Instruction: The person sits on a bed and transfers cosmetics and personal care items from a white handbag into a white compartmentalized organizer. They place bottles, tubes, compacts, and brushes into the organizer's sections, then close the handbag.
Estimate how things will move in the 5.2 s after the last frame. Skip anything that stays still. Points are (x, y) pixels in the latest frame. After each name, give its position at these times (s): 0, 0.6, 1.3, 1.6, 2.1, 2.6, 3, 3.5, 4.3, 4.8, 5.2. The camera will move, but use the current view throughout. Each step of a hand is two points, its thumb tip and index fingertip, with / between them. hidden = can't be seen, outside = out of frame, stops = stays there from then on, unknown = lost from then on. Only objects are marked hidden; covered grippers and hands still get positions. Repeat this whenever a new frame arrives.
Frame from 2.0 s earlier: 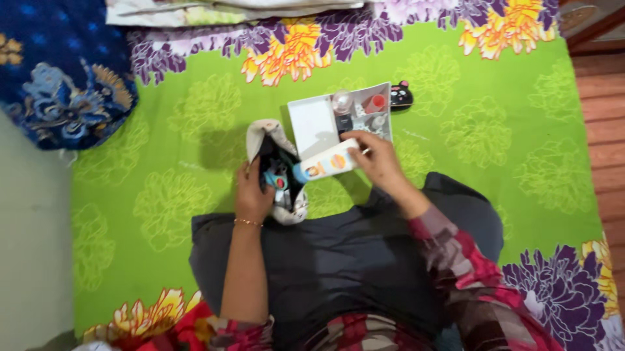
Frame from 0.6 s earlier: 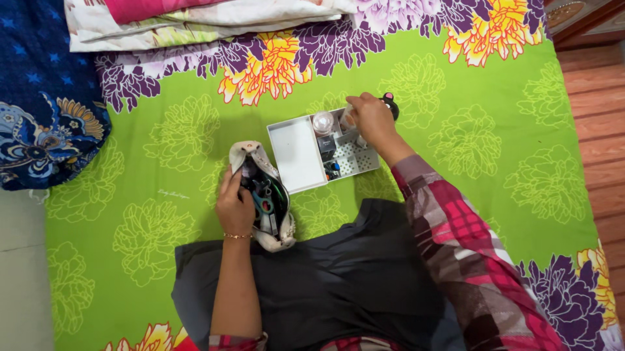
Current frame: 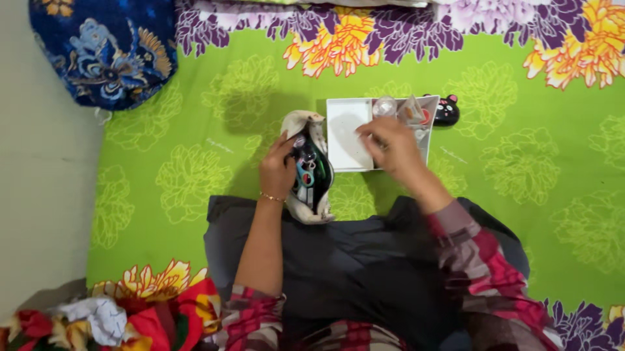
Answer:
blue-handled scissors: (307, 174) (307, 170) (308, 166) (347, 161) (482, 107) (439, 101) (430, 108) (425, 104) stops
right hand: (363, 138)/(361, 132) (309, 188)/(307, 185) (312, 176)/(311, 167) (354, 170)/(358, 160) (488, 116)/(495, 109) (442, 107)/(446, 99) (442, 110)/(443, 101) (440, 105)/(442, 99) (300, 178)/(295, 177) (301, 177)/(300, 170) (327, 172)/(329, 164)

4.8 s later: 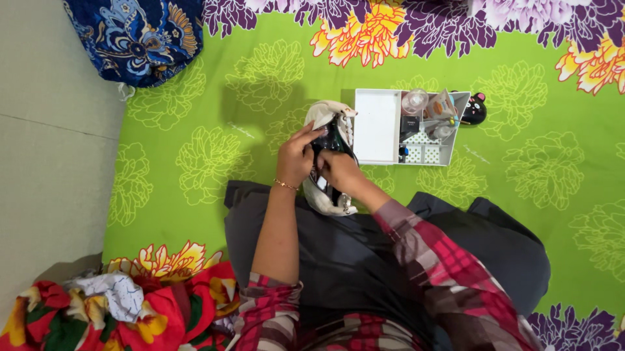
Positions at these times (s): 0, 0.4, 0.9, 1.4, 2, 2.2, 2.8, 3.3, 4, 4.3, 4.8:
white handbag: (330, 156) (331, 156) (334, 158) (337, 156) (338, 156) (339, 156) (334, 157) (333, 157) (348, 177) (392, 191) (426, 200)
black makeup pencil: hidden (338, 159) (436, 144) (487, 107) (471, 105) (474, 94) hidden hidden hidden hidden hidden
left hand: (307, 147)/(321, 131) (308, 144)/(322, 128) (312, 144)/(323, 127) (314, 143)/(326, 126) (315, 145)/(327, 125) (315, 144)/(327, 126) (311, 146)/(321, 127) (311, 145)/(320, 125) (322, 168)/(326, 140) (351, 192)/(349, 178) (387, 193)/(384, 168)
right hand: (321, 170)/(320, 163) (348, 168)/(350, 159) (452, 147)/(454, 140) (494, 110)/(500, 104) (472, 110)/(475, 103) (482, 106)/(485, 99) (356, 157)/(354, 151) (342, 188)/(333, 185) (393, 215)/(387, 203) (446, 212)/(441, 205) (488, 219)/(474, 193)

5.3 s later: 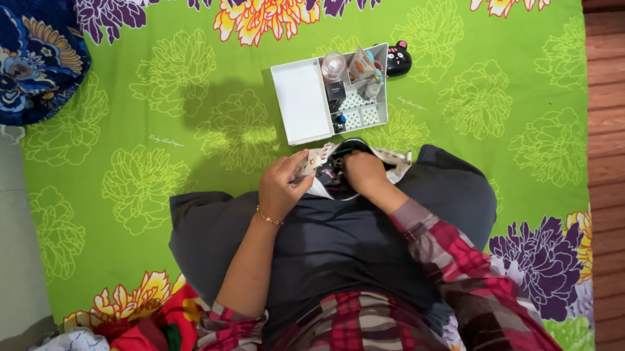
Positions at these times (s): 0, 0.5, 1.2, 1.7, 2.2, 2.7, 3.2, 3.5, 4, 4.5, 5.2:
golden-brown makeup pencil: hidden hidden (419, 66) (390, 61) hidden hidden hidden hidden hidden hidden hidden
green comb: (275, 142) (275, 142) (275, 142) (275, 142) (275, 142) (297, 149) (320, 156) (334, 160) (363, 152) (436, 52) (393, 47)
right hand: (345, 172)/(349, 166) (342, 170)/(345, 163) (436, 65)/(440, 59) (397, 63)/(398, 56) (397, 70)/(398, 64) (345, 166)/(347, 162) (339, 176)/(343, 159) (343, 163)/(343, 156) (372, 153)/(373, 144) (454, 54)/(459, 45) (403, 39)/(403, 31)

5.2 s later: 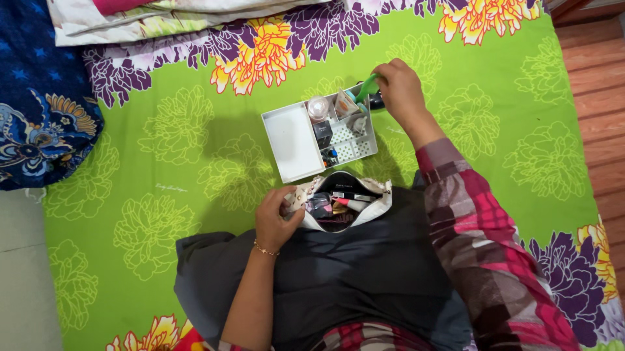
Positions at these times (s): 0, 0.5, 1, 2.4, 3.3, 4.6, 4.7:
white handbag: (339, 201) (338, 201) (337, 202) (328, 209) (330, 212) (339, 211) (339, 211)
small clear container: (318, 204) (318, 204) (318, 204) (318, 204) hidden (346, 156) (346, 156)
left hand: (302, 208)/(295, 190) (301, 208)/(293, 190) (301, 208)/(293, 190) (301, 213)/(291, 192) (303, 224)/(292, 198) stops
right hand: (376, 81)/(375, 74) (370, 86)/(369, 84) (368, 94)/(369, 87) (328, 215)/(326, 205) (328, 221)/(323, 204) (350, 164)/(347, 149) (350, 164)/(346, 149)

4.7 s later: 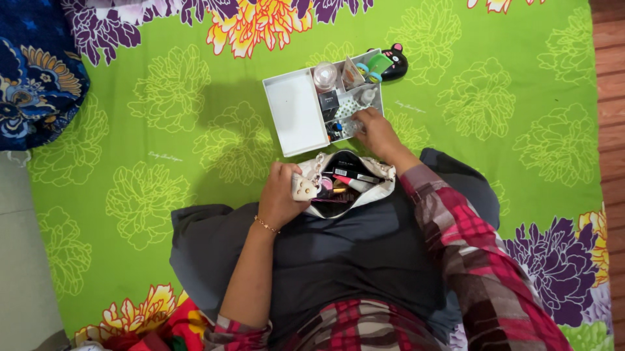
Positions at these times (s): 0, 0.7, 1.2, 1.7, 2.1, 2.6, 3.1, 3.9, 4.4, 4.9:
black cosmetic bottle: (347, 167) (347, 167) hidden hidden hidden (372, 146) (355, 82) (340, 76) (338, 80) (340, 75)
left hand: (307, 200)/(297, 172) (308, 198)/(299, 173) (316, 201)/(301, 176) (320, 204)/(305, 179) (316, 201)/(302, 178) stops
right hand: (356, 136)/(353, 119) (360, 131)/(358, 119) (347, 190)/(343, 183) (345, 181)/(341, 172) (344, 179)/(341, 171) (385, 144)/(379, 118) (367, 94)/(366, 65) (343, 88)/(345, 65) (353, 83)/(340, 74) (354, 127)/(350, 117)

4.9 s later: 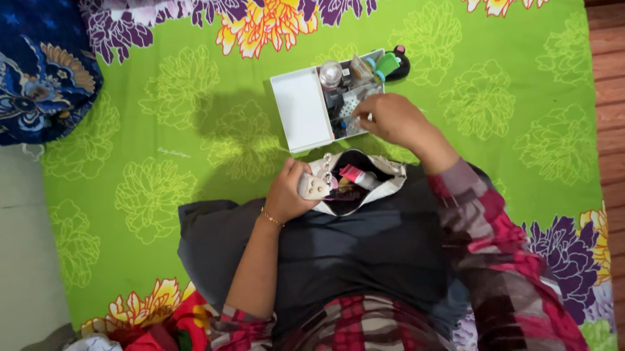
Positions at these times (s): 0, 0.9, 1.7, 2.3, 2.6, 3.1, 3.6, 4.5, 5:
pink and white tube: (358, 176) hidden (344, 183) (373, 116) (364, 96) (346, 97) (346, 100) stops
right hand: (359, 125)/(356, 116) (348, 175)/(348, 160) (351, 181)/(354, 174) (389, 116)/(395, 117) (375, 98)/(380, 101) (351, 102)/(356, 104) (351, 106)/(353, 102) (341, 193)/(339, 188) (329, 194)/(330, 195)

